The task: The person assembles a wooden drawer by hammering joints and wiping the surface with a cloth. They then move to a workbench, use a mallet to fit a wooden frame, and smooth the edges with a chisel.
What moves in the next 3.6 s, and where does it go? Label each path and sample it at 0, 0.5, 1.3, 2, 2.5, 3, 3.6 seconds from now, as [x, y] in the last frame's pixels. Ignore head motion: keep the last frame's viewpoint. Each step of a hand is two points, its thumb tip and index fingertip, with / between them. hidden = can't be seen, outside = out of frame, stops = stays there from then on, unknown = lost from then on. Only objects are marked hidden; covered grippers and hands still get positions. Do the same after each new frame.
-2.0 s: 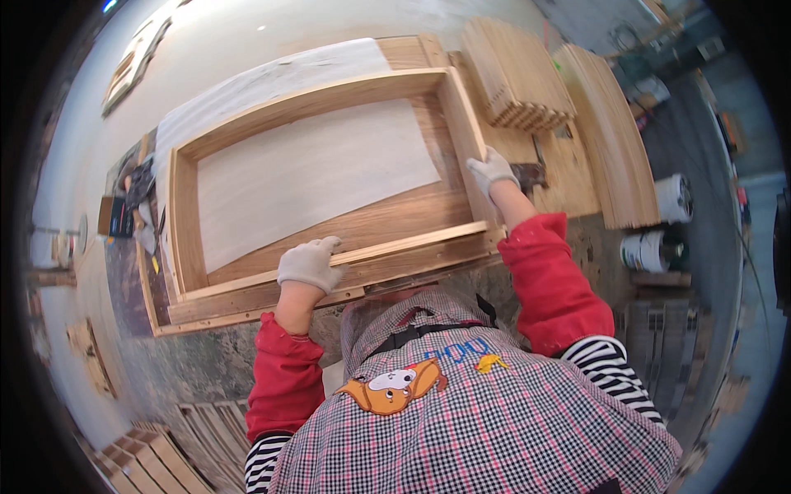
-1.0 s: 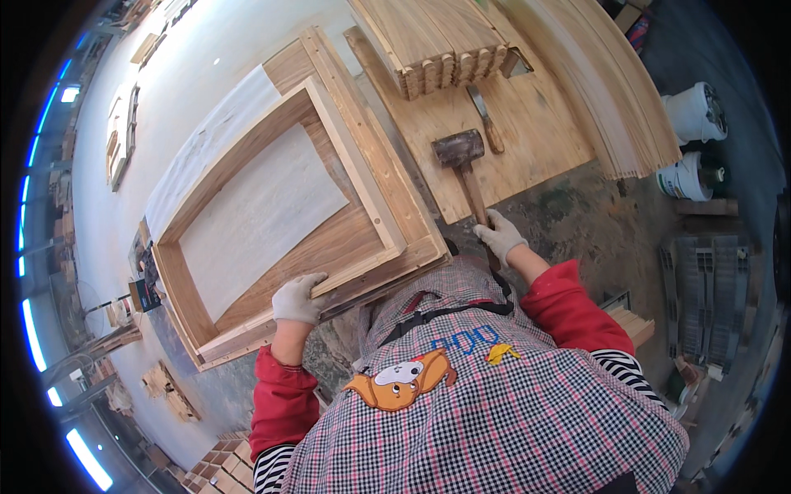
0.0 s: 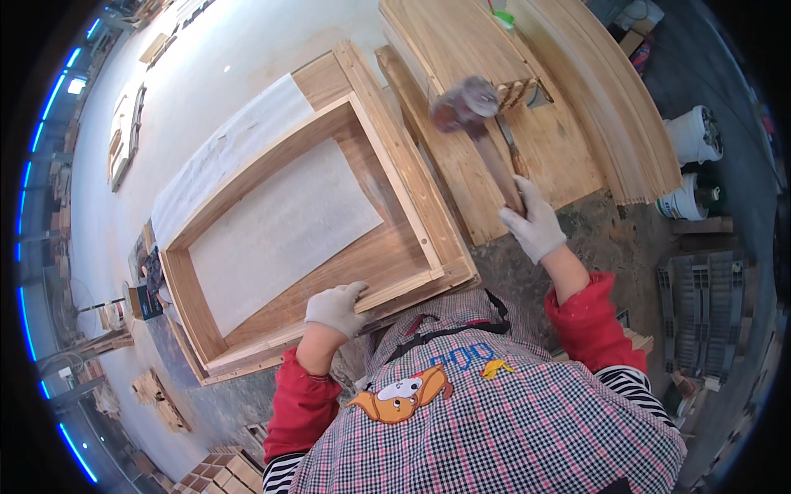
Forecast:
wooden drawer frame: [303, 235] [296, 228] [302, 228] [307, 228] [309, 229] [294, 233] [281, 261]
wooden-handled mallet: [482, 138] [402, 118] [402, 136] [498, 171] stops
left hand: [364, 311]/[363, 288] [367, 312]/[368, 291] [366, 309]/[366, 290] [365, 312]/[366, 291] [369, 309]/[371, 286] [372, 308]/[373, 282] [392, 308]/[385, 286]
right hand: [501, 213]/[511, 185] [427, 159]/[434, 136] [431, 183]/[433, 155] [528, 212]/[531, 191] [486, 178]/[487, 157] [381, 194]/[404, 168] [418, 188]/[414, 159]

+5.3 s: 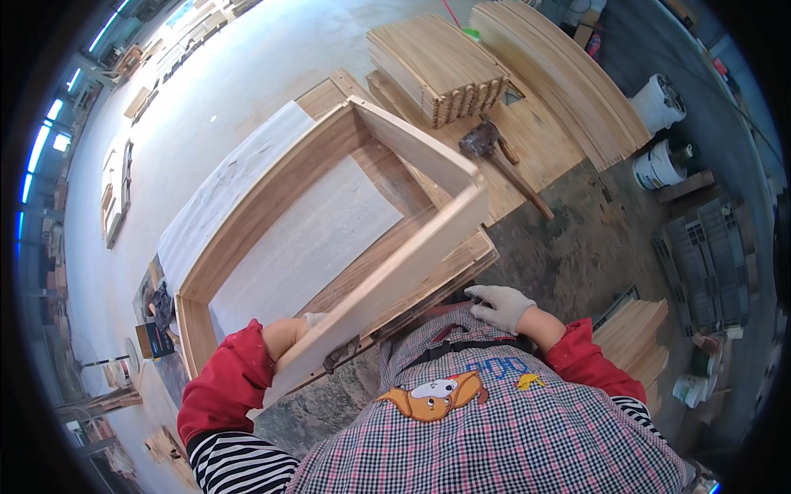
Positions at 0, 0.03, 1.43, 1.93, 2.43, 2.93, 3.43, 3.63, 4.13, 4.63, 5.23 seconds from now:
wooden-handled mallet: [498, 162] [498, 162] [498, 162] [498, 162] [498, 162] [494, 163] [406, 127] [415, 106] [406, 120] [451, 151] [491, 164]
left hand: [339, 345]/[344, 343] [339, 350]/[345, 344] [381, 317]/[374, 298] [375, 311]/[370, 292] [378, 310]/[372, 296] [385, 307]/[375, 277] [401, 296]/[399, 278] [401, 297]/[398, 279] [400, 293]/[397, 277] [401, 292]/[394, 277] [409, 294]/[399, 279]
right hand: [475, 311]/[471, 292] [477, 311]/[472, 292] [499, 295]/[492, 282] [515, 280]/[507, 269] [515, 211]/[510, 206] [520, 206]/[529, 192] [440, 172]/[442, 158] [441, 154]/[441, 145] [436, 157]/[436, 142] [488, 191]/[484, 171] [522, 190]/[522, 172]

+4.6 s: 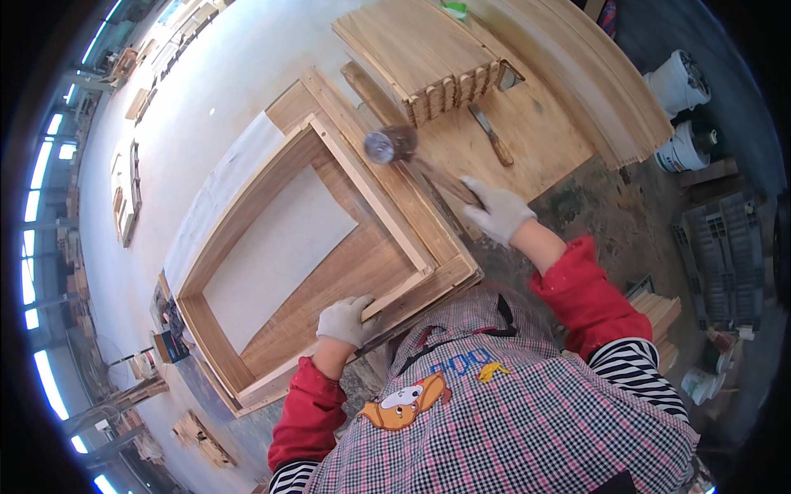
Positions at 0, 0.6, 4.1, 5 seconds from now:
wooden drawer frame: [299, 259] [306, 260] [275, 282] [280, 300]
wooden-handled mallet: [420, 165] [474, 171] [457, 178] [457, 178]
left hand: [377, 316]/[371, 300] [384, 319]/[375, 302] [216, 408]/[209, 408] [226, 376]/[226, 376]
right hand: [467, 208]/[465, 181] [513, 197]/[513, 176] [412, 235]/[415, 218] [431, 214]/[426, 192]

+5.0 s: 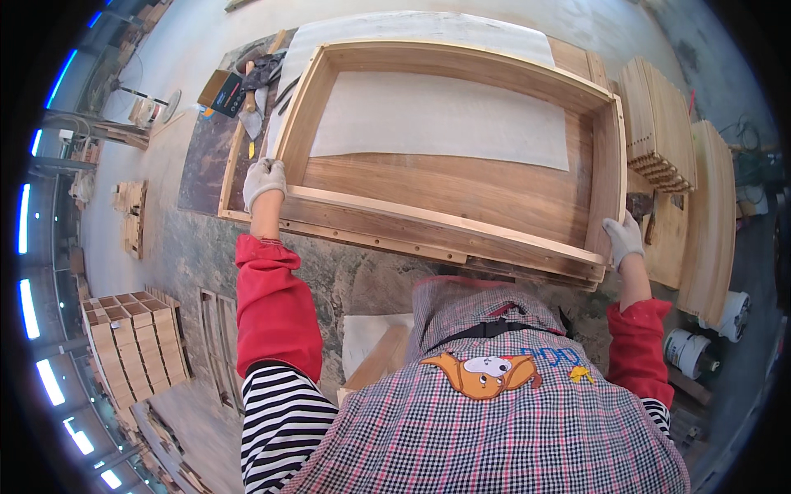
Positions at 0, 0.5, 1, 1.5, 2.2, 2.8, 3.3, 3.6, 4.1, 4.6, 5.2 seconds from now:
wooden drawer frame: [451, 154] [472, 154] [484, 153] [512, 154] [517, 148] [519, 145] [516, 143] [515, 143] [514, 146] [521, 153] [531, 152]
wooden-handled mallet: [639, 207] [639, 207] [639, 207] [639, 207] [638, 227] [631, 135] [647, 131] [647, 132] [639, 162] [674, 247] [682, 249]
left hand: [278, 163]/[273, 164] [276, 171]/[269, 170] [306, 171]/[294, 162] [512, 248]/[520, 232] [507, 249]/[514, 233] [516, 250]/[520, 235] [518, 250]/[521, 236] [517, 250]/[520, 235] [516, 247]/[519, 233] [519, 251]/[522, 235] [529, 254]/[538, 228]
right hand: [606, 222]/[608, 207] [601, 215]/[612, 206] [600, 216]/[613, 214] [634, 255]/[629, 250] [623, 265]/[632, 257] [625, 153]/[617, 151] [629, 150]/[623, 148] [628, 148]/[622, 147] [623, 189]/[617, 183] [652, 269]/[662, 266] [643, 200]/[645, 190]

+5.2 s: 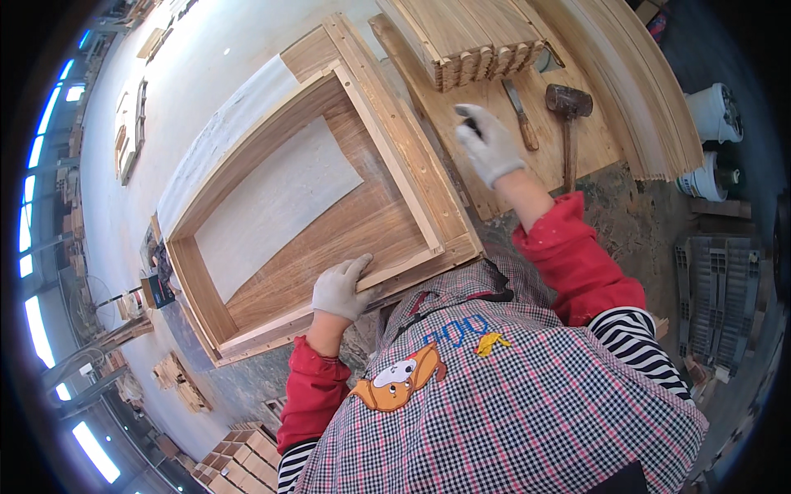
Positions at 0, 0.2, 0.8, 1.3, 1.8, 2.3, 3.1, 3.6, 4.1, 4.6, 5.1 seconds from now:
wooden drawer frame: [303, 212] [301, 214] [291, 218] [244, 241] [183, 288] [104, 211] [290, 201] [281, 225] [301, 217] [294, 218] [275, 248]
left hand: [373, 289]/[365, 261] [339, 294]/[317, 258] [317, 289]/[315, 287] [227, 274]/[243, 264] [84, 337]/[65, 299] [183, 240]/[206, 225] [328, 276]/[331, 280] [328, 300]/[326, 276] [335, 305]/[334, 280] [342, 302]/[335, 287] [351, 297]/[338, 283]
right hand: [464, 128]/[464, 111] [424, 121]/[424, 105] [393, 158]/[398, 128] [419, 233]/[429, 182] [410, 298]/[416, 276] [418, 297]/[419, 273] [456, 301]/[460, 284] [456, 292]/[461, 274] [478, 273]/[477, 261] [453, 186]/[447, 181] [384, 135]/[398, 103]

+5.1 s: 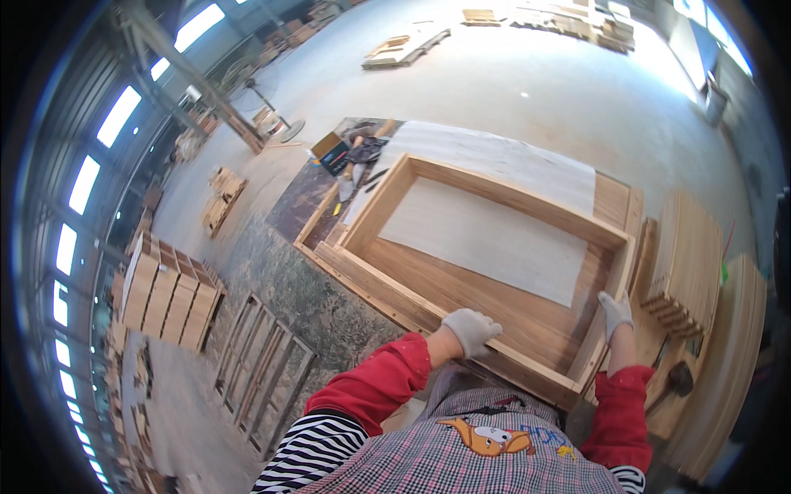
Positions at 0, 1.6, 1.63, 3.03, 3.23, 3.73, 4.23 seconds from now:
wooden drawer frame: [482, 266] [513, 287] [519, 289] [508, 263] stops
flat-bladed chisel: [659, 354] hidden hidden [697, 371] stops
left hand: [486, 350]/[491, 333] [359, 214]/[390, 207] [363, 223]/[394, 215] [346, 220]/[369, 206] stops
right hand: [602, 294]/[620, 285] [614, 373]/[620, 367] [615, 368]/[622, 362] [715, 406]/[721, 376] [719, 403]/[724, 373] stops

